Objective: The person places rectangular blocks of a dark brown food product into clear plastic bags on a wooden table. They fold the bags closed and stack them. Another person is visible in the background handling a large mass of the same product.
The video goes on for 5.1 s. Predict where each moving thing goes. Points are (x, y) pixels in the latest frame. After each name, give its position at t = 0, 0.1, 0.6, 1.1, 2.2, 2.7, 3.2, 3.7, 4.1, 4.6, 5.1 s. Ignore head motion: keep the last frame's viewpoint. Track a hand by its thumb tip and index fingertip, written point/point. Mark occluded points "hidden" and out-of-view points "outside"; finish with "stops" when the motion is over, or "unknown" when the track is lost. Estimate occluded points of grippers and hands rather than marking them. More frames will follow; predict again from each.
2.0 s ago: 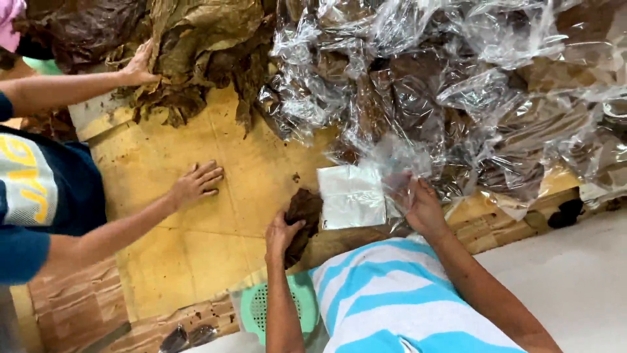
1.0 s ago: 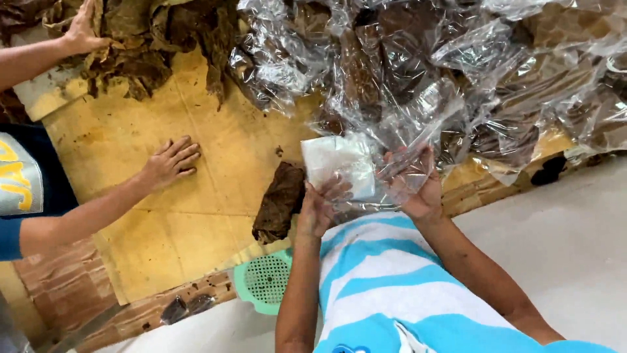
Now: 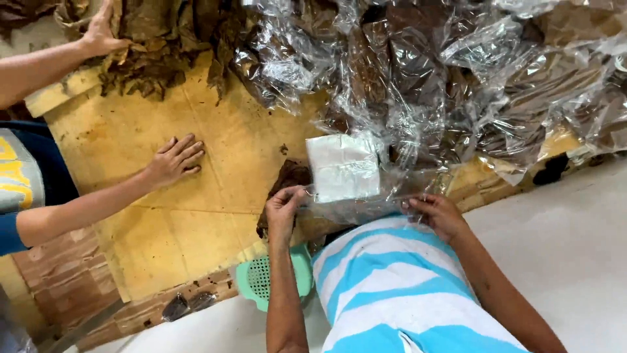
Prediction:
clear plastic bag: (367, 196) (366, 196) (347, 195) (345, 202) (390, 195) (375, 179) (388, 180) (361, 170) (359, 172) (354, 173) (342, 174)
left hand: (305, 189)/(305, 187) (305, 190)/(304, 188) (288, 189)/(289, 190) (281, 201)/(285, 208) (324, 182)/(326, 180) (296, 169)/(306, 181) (326, 173)/(325, 170) (378, 184)/(370, 176) (362, 179)/(357, 178) (332, 174)/(333, 177) (322, 163)/(327, 169)
right hand: (410, 202)/(407, 196) (411, 203)/(409, 199) (401, 184)/(402, 186) (386, 188)/(387, 194) (446, 178)/(444, 189) (424, 160)/(428, 159) (429, 171)/(435, 167) (389, 179)/(393, 175) (374, 172)/(377, 172) (351, 182)/(356, 178) (351, 168)/(358, 175)

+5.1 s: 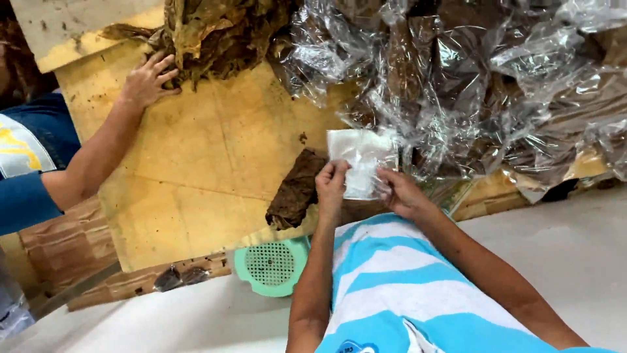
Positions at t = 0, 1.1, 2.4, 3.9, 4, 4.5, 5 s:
folded dark brown leaf bundle: (297, 189) (297, 189) (302, 187) (334, 202) (335, 195) (326, 203) (320, 193)
clear plastic bag: (364, 175) (379, 158) (323, 128) (324, 140) (323, 137) (308, 153) (304, 157)
left hand: (345, 161)/(350, 167) (336, 163)/(338, 157) (311, 196)/(284, 172) (333, 189)/(328, 180) (334, 193)/(332, 181) (324, 185)/(316, 172) (306, 179)/(310, 175)
right hand: (374, 169)/(380, 177) (391, 122)/(367, 95) (391, 183)/(389, 172) (328, 173)/(321, 167) (328, 168)/(323, 159) (331, 178)/(328, 168) (329, 189)/(335, 182)

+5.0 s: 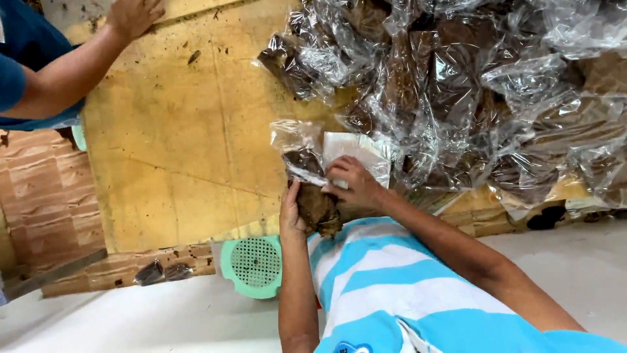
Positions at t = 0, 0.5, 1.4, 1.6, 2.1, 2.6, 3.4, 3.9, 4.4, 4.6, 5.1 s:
folded dark brown leaf bundle: (313, 192) (319, 188) (320, 180) (321, 175) (318, 169) (318, 156) (327, 154) (323, 157) (323, 158) (329, 153) (352, 142)
clear plastic bag: (301, 154) (305, 140) (300, 148) (307, 144) (314, 145) (318, 146) (327, 156) (320, 164) (321, 167) (325, 164) (349, 145)
left hand: (301, 176)/(305, 172) (316, 195)/(308, 173) (327, 186)/(318, 180) (321, 182)/(314, 180) (310, 183)/(314, 173) (306, 163)/(316, 157) (322, 170)/(313, 154) (316, 162)/(301, 145) (304, 165)/(295, 147) (309, 173)/(298, 156) (341, 224)/(340, 196)
right hand: (322, 187)/(329, 181) (341, 178)/(341, 169) (334, 179)/(332, 166) (335, 176)/(336, 170) (337, 182)/(337, 180) (334, 195)/(335, 194) (326, 224)/(323, 187) (311, 231)/(307, 227) (332, 167)/(329, 161) (325, 179)/(327, 162) (361, 152)/(363, 131)

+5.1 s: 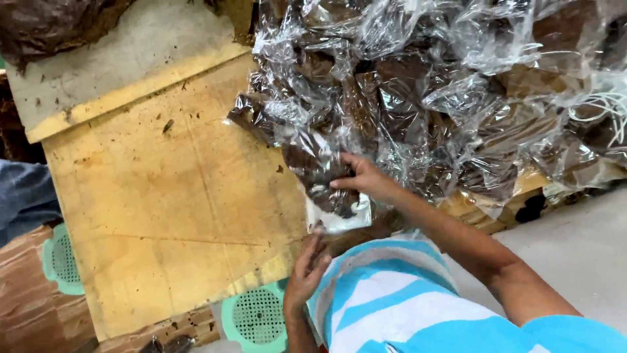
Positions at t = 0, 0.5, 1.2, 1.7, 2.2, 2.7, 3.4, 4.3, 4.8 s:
white stack of folded plastic bags: (340, 207) (340, 207) (332, 197) (345, 208) (344, 211) (345, 211) (342, 215) (333, 213) (333, 213)
small dark bagged leaf bundle: (256, 118) (256, 118) (256, 118) (256, 118) (256, 118) (267, 132) (283, 182) (339, 192) (310, 207)
left hand: (329, 256)/(323, 229) (311, 228)/(310, 215) (328, 210)/(308, 203) (332, 217)/(320, 212) (297, 154)/(291, 135) (284, 174)/(282, 166) (276, 196)/(276, 198) (297, 211)/(284, 200) (265, 221)/(266, 217)
right hand: (333, 185)/(331, 166) (433, 36)/(431, 28) (355, 215)/(355, 182) (362, 202)/(366, 190) (361, 202)/(372, 185) (360, 199)/(371, 184) (359, 198)/(359, 193) (365, 170)/(365, 165) (385, 179)/(353, 184)

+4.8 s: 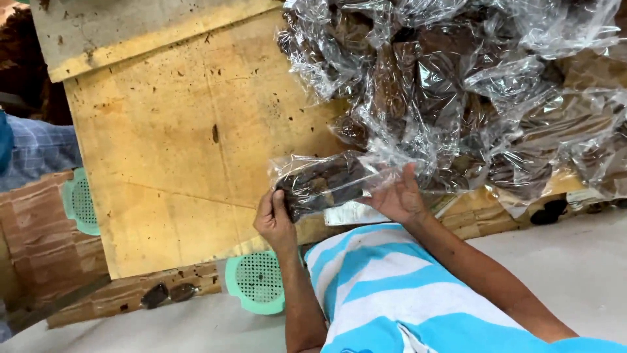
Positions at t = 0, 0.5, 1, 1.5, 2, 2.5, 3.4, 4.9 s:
small dark bagged leaf bundle: (328, 183) (329, 203) (330, 198) (341, 211) (308, 214) (334, 199) hidden hidden
left hand: (280, 192)/(281, 187) (294, 208)/(295, 207) (338, 212)/(337, 187) (326, 200)/(326, 202) (266, 197)/(266, 197) (360, 254)/(361, 227) (330, 223)/(325, 203) (286, 193)/(285, 182)
right hand: (410, 164)/(375, 165) (383, 177)/(361, 174) (341, 213)/(339, 208) (351, 232)/(341, 181) (338, 227)/(335, 205) (343, 209)/(337, 170) (407, 153)/(409, 139) (429, 89)/(430, 81)

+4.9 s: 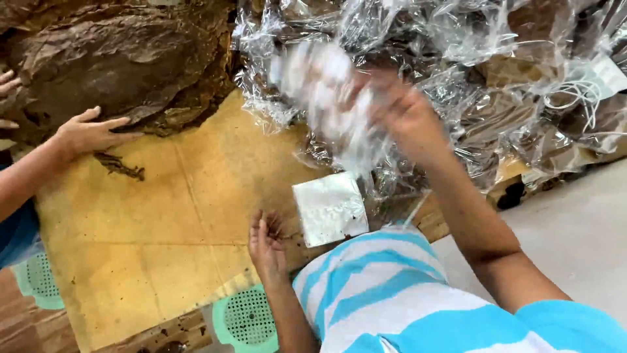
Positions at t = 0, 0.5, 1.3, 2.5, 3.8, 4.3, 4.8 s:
broad brown bagged leaf bundle: hidden (321, 138) (321, 138) (321, 138) (288, 180) (329, 66) hidden
left hand: (262, 221)/(259, 210) (281, 218)/(280, 208) (280, 222)/(280, 213) (292, 211)/(291, 202) (295, 189)/(285, 183) (283, 211)/(280, 200) (291, 215)/(292, 207)
right hand: (374, 103)/(374, 96) (358, 173)/(354, 160) (349, 143)/(353, 140) (347, 52)/(351, 40) (352, 167)/(318, 168) (363, 94)/(365, 71) (367, 69)/(367, 61)

